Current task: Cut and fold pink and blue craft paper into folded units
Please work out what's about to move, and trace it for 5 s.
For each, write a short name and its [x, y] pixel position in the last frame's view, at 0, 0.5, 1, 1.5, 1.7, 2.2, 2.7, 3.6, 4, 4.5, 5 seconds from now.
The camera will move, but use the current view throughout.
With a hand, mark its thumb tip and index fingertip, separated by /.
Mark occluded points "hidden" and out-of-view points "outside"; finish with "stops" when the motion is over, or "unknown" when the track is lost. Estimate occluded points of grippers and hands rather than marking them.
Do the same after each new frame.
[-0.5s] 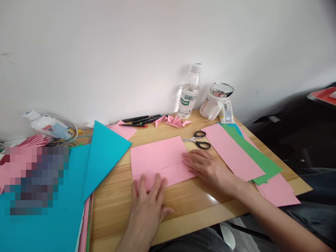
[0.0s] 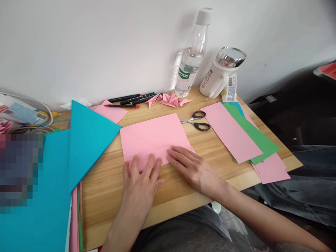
left hand: [159, 177]/[161, 160] [157, 175]/[160, 158] [155, 174]/[159, 158] [163, 184]/[159, 159] [162, 182]/[159, 159] [169, 193]/[158, 160] [170, 192]/[158, 160] [167, 189]/[159, 161] [166, 189]/[159, 161] [167, 193]/[163, 162] [165, 197]/[161, 163]
right hand: [178, 167]/[167, 159] [177, 162]/[166, 154] [176, 164]/[164, 158] [169, 158]/[165, 158] [169, 159]/[162, 157] [164, 163]/[161, 163] [164, 163]/[162, 165] [162, 161]/[162, 164] [163, 161]/[162, 163] [168, 158]/[165, 161] [194, 151]/[184, 141]

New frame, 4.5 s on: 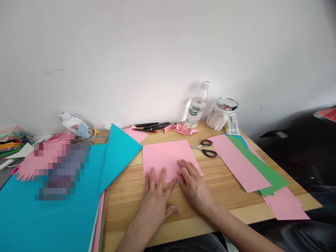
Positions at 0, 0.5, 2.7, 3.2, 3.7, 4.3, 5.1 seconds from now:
pink paper sheet: [170, 160] [169, 160] [171, 161] [171, 161] [170, 161] [174, 196] [175, 179]
right hand: [182, 175]/[179, 178] [206, 172]/[196, 163] unknown

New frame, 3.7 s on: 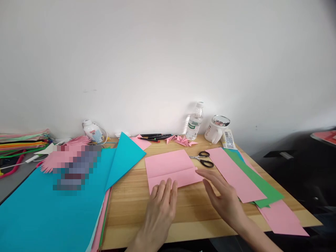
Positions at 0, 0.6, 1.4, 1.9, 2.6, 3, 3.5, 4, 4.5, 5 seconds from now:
pink paper sheet: [171, 171] [173, 203] [175, 190] [174, 197] [173, 194] [173, 195] [174, 196] [171, 196] [174, 194] [173, 191]
left hand: [168, 208]/[173, 196] [163, 173]/[168, 173] [151, 179]/[158, 170] [154, 188]/[162, 180] [177, 212]/[174, 184] [173, 224]/[170, 186] [173, 216]/[175, 189] [173, 219]/[175, 190] [158, 214]/[161, 193] [146, 194]/[157, 187]
right hand: [207, 182]/[198, 173] [206, 172]/[205, 175] [187, 168]/[190, 155] [189, 183]/[178, 177] [181, 204]/[172, 183] [174, 200]/[169, 183] [184, 196]/[180, 177] [178, 187]/[171, 176] [197, 185]/[193, 173] [203, 201]/[195, 192]

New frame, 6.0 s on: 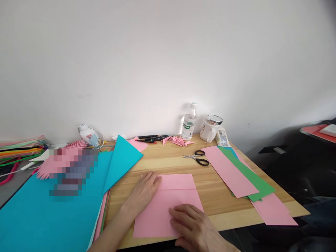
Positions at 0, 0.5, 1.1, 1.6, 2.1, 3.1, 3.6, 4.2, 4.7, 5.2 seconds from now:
pink paper sheet: [169, 203] [168, 189] [170, 187] [168, 186] [169, 186] [169, 185] [169, 185] [169, 185] [166, 180] [167, 179]
left hand: [155, 185]/[160, 184] [157, 181]/[159, 185] [158, 189]/[160, 187] [161, 209]/[162, 192] [162, 209]/[162, 192] [162, 207]/[162, 192] [163, 208]/[162, 191] [162, 208]/[162, 192] [164, 205]/[161, 187] [164, 209]/[163, 185]
right hand: [173, 243]/[172, 226] [175, 196]/[178, 202] [176, 204]/[169, 192] [179, 203]/[170, 190] [178, 203]/[170, 188] [180, 204]/[175, 187] [181, 203]/[175, 188] [180, 204]/[174, 188] [178, 195]/[173, 182] [174, 185]/[173, 185]

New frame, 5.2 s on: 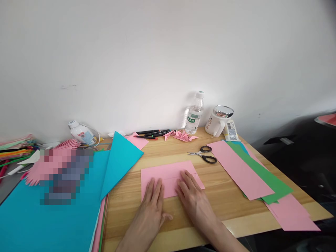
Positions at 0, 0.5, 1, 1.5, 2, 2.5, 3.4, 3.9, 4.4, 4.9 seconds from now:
pink paper sheet: [170, 179] [170, 179] [170, 178] [170, 178] [170, 180] [170, 180] [169, 183] [171, 181] [170, 190] [170, 190]
left hand: [168, 212]/[166, 187] [169, 224]/[171, 192] [166, 220]/[171, 191] [170, 224]/[174, 194] [170, 222]/[177, 197] [155, 226]/[159, 203] [145, 207]/[148, 202] [161, 202]/[164, 195] [161, 203]/[168, 190] [170, 219]/[171, 187]
right hand: [179, 186]/[177, 186] [176, 188]/[178, 191] [184, 188]/[180, 191] [194, 187]/[193, 189] [199, 197]/[186, 189] [195, 197]/[182, 193] [192, 188]/[184, 191] [179, 169]/[171, 162] [178, 199]/[170, 190] [181, 219]/[171, 193]

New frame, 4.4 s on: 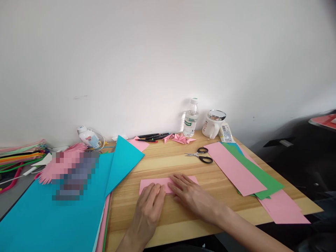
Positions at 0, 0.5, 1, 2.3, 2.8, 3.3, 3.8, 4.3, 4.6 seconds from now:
pink paper sheet: [169, 185] [168, 186] [167, 187] [174, 197] [174, 182] [176, 151] [176, 151] [176, 151] hidden
blue diagonally folded paper: [123, 161] [123, 161] [123, 161] [123, 161] [123, 161] [124, 159] [136, 154] [149, 159] [163, 167]
left hand: [160, 197]/[166, 185] [169, 214]/[170, 185] [166, 233]/[169, 191] [162, 190]/[158, 197] [150, 177]/[148, 185] [123, 172]/[120, 159] [122, 171]/[114, 158] [154, 180]/[150, 179] [155, 178]/[136, 162]
right hand: [176, 195]/[169, 186] [179, 213]/[170, 189] [178, 212]/[168, 191] [181, 185]/[195, 191] [197, 166]/[201, 174] [200, 144]/[200, 140] [183, 155]/[180, 152] [176, 177]/[172, 150] [179, 170]/[177, 164]

